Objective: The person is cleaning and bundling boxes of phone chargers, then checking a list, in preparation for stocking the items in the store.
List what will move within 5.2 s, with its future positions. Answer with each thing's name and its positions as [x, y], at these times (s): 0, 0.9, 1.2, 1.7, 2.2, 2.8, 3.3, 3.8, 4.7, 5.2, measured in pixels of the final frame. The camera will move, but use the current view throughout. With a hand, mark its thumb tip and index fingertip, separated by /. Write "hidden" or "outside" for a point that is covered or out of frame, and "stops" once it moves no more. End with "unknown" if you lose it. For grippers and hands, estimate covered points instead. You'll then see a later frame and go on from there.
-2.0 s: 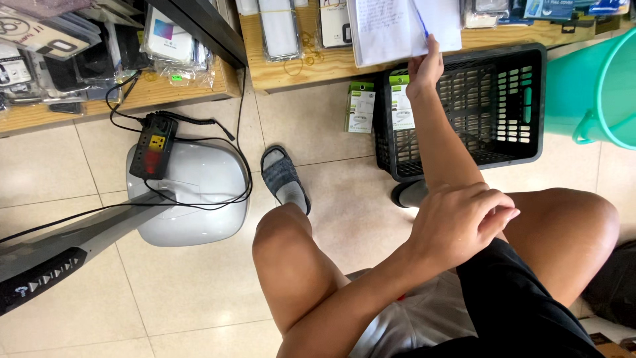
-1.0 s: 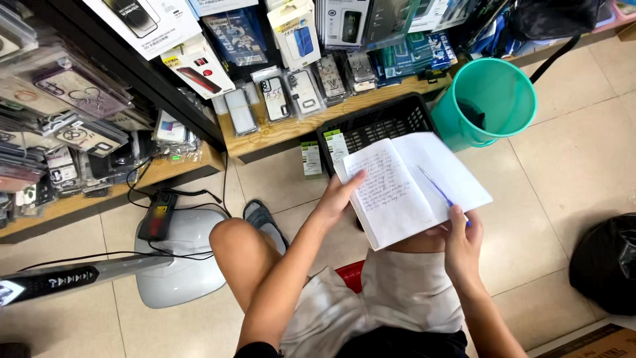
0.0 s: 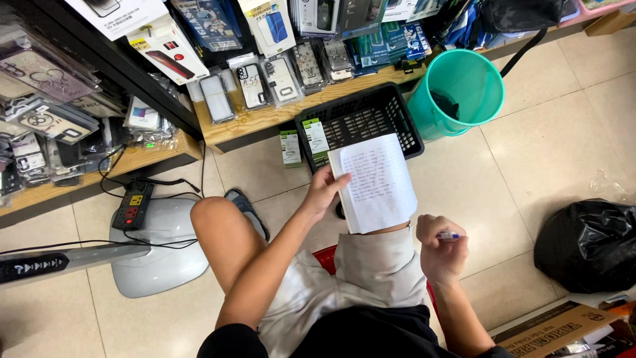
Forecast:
blue and white ballpoint pen: [448, 236] [341, 267] [354, 265] [392, 230] [427, 227] [423, 222] [391, 222] stops
left hand: [353, 173]/[350, 164] [352, 164]/[352, 156] [351, 162]/[352, 152] [364, 171]/[363, 164] [367, 173]/[368, 175] [372, 177]/[375, 175] [374, 179]/[376, 171] stops
right hand: [465, 236]/[432, 240] [331, 253]/[320, 273] [368, 262]/[328, 267] [381, 217]/[385, 209] [444, 222]/[406, 206] [390, 210]/[399, 206] [364, 204]/[369, 205] stops

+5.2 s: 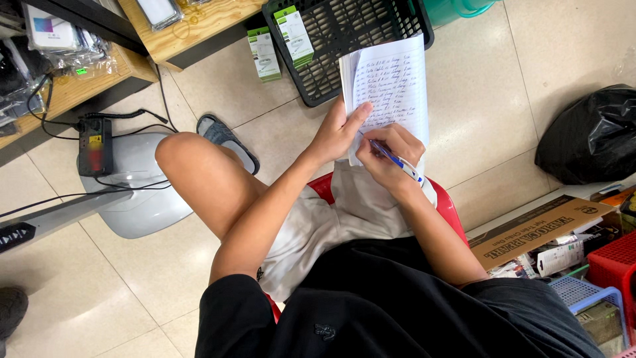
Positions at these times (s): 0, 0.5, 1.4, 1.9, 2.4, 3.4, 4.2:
blue and white ballpoint pen: [393, 158] [392, 159] [397, 160] [401, 160] [402, 159] [403, 158] [411, 160]
right hand: [363, 136]/[366, 139] [365, 137]/[369, 140] [368, 135]/[372, 138] [370, 136]/[375, 139] [373, 135]/[377, 137] [375, 134]/[380, 136] [384, 135]/[387, 137]

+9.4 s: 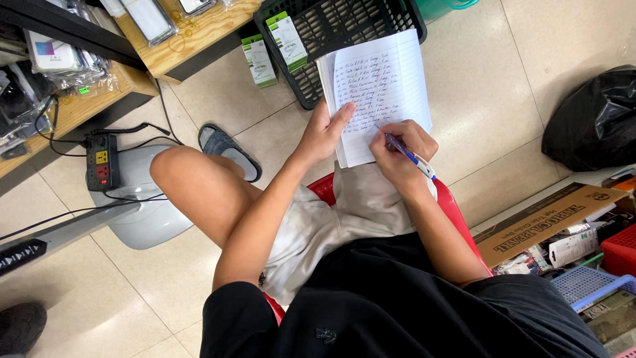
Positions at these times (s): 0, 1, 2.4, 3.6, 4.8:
blue and white ballpoint pen: [405, 152] [407, 152] [414, 159] [416, 153] [418, 150]
right hand: [379, 130]/[383, 132] [384, 128]/[387, 132] [390, 133]/[394, 136] [393, 127]/[396, 130] [396, 126]/[400, 131]

